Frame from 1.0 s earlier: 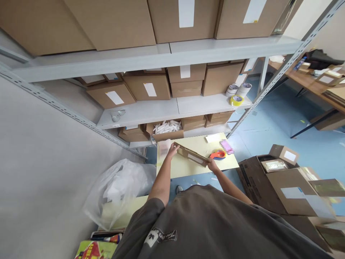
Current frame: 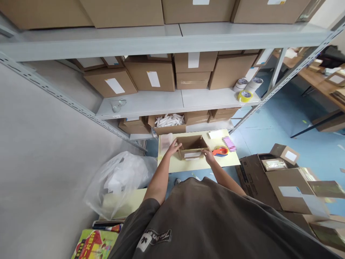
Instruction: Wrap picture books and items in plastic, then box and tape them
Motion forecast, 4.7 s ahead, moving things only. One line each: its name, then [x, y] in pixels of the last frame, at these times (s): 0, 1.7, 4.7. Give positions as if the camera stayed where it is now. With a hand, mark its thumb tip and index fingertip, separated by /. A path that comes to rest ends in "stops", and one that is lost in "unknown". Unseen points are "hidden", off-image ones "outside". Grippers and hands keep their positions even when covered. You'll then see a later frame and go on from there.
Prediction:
small cardboard box with white label: [192, 147] [191, 149] [195, 153]
orange and blue tape dispenser: [220, 152] [220, 152] [201, 147]
left hand: [182, 144]/[178, 138] [185, 145]/[180, 142] [192, 140]/[191, 142]

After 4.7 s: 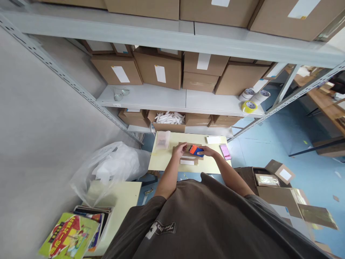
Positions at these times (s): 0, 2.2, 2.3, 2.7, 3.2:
orange and blue tape dispenser: [196, 150] [192, 147] [193, 148] [193, 149] [218, 151]
right hand: [196, 154]/[196, 153] [191, 151]/[196, 150] [191, 151]/[196, 150] [191, 151]/[196, 149] [216, 154]/[220, 152]

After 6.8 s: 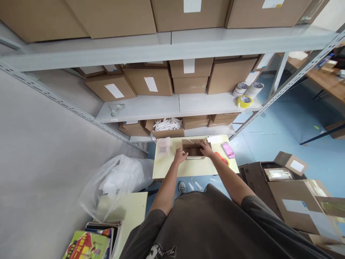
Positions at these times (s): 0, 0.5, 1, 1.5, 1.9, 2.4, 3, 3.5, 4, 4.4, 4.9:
item wrapped in clear plastic: [163, 147] [163, 147] [163, 147] [163, 147] [163, 147] [160, 149] [166, 143] [194, 144] [191, 150] stops
left hand: [188, 153]/[186, 156] [188, 159]/[188, 158] [189, 159]/[188, 156] [171, 154]/[169, 149] [160, 150]/[157, 147] [157, 151]/[157, 150] [161, 143]/[160, 141] [193, 148]/[191, 150] [187, 151]/[187, 156] [177, 152]/[175, 151] [184, 164]/[187, 153]
right hand: [201, 150]/[198, 143] [201, 152]/[198, 142] [201, 151]/[198, 142] [180, 147]/[179, 139] [169, 147]/[170, 142] unknown

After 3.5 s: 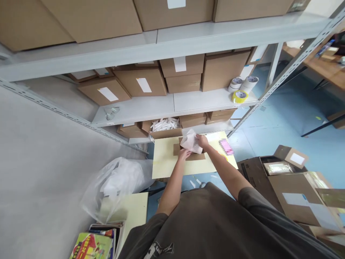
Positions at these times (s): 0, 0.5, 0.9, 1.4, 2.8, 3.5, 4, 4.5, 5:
small cardboard box with white label: [193, 153] [193, 153] [190, 147] [192, 146] [190, 148] [190, 148] [193, 151] [193, 150] [190, 153]
orange and blue tape dispenser: [219, 158] [219, 158] [219, 158] [219, 158] [219, 158] [219, 158] [218, 156] [205, 146] [197, 150]
left hand: [190, 147]/[189, 149] [184, 150]/[185, 155] [175, 151]/[173, 150] [183, 163]/[184, 152] [183, 148]/[183, 145] [182, 146]/[181, 145] [184, 148]/[182, 147] [187, 148]/[182, 145] [183, 146]/[182, 145]
right hand: [197, 140]/[195, 137] [193, 143]/[190, 137] [201, 142]/[200, 136] [203, 153]/[206, 145] [200, 151]/[197, 144] [222, 152]/[222, 144] [215, 161]/[216, 158] [205, 147]/[208, 151] [196, 150]/[202, 151]

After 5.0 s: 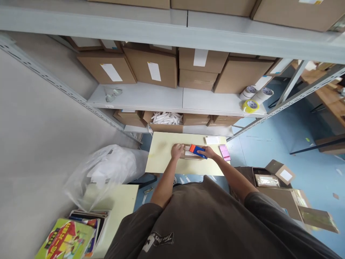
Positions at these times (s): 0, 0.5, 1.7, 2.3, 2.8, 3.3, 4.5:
orange and blue tape dispenser: [198, 151] [198, 152] [202, 147] [202, 147] [201, 150] [199, 149] [216, 151]
left hand: [183, 145]/[182, 144] [192, 147]/[190, 147] [184, 142]/[185, 142] [178, 145]/[181, 144] [176, 148]/[177, 148] unknown
right hand: [197, 151]/[202, 153] [198, 154]/[202, 155] [202, 148]/[208, 148] [202, 150]/[208, 150] [199, 153]/[205, 152] [196, 151]/[203, 151] [213, 151]/[219, 152]

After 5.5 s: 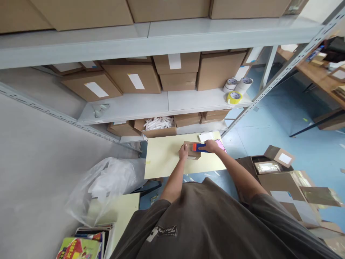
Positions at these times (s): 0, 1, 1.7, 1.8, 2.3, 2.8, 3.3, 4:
small cardboard box with white label: [192, 150] [179, 153] [197, 152] [195, 151] [176, 151] [183, 152] stops
orange and blue tape dispenser: [200, 147] [183, 151] [229, 153] [224, 152] [185, 149] [197, 149] [199, 152] [212, 155]
left hand: [184, 145]/[185, 146] [173, 149]/[171, 149] [187, 149]/[186, 149] [186, 148]/[184, 149] [170, 145]/[171, 147] [178, 147]/[175, 146] stops
right hand: [199, 149]/[205, 148] [181, 152]/[187, 148] [226, 153]/[233, 154] [223, 153]/[229, 153] [184, 149]/[191, 148] [196, 150]/[203, 149] [198, 152]/[201, 151] [198, 150]/[197, 151]

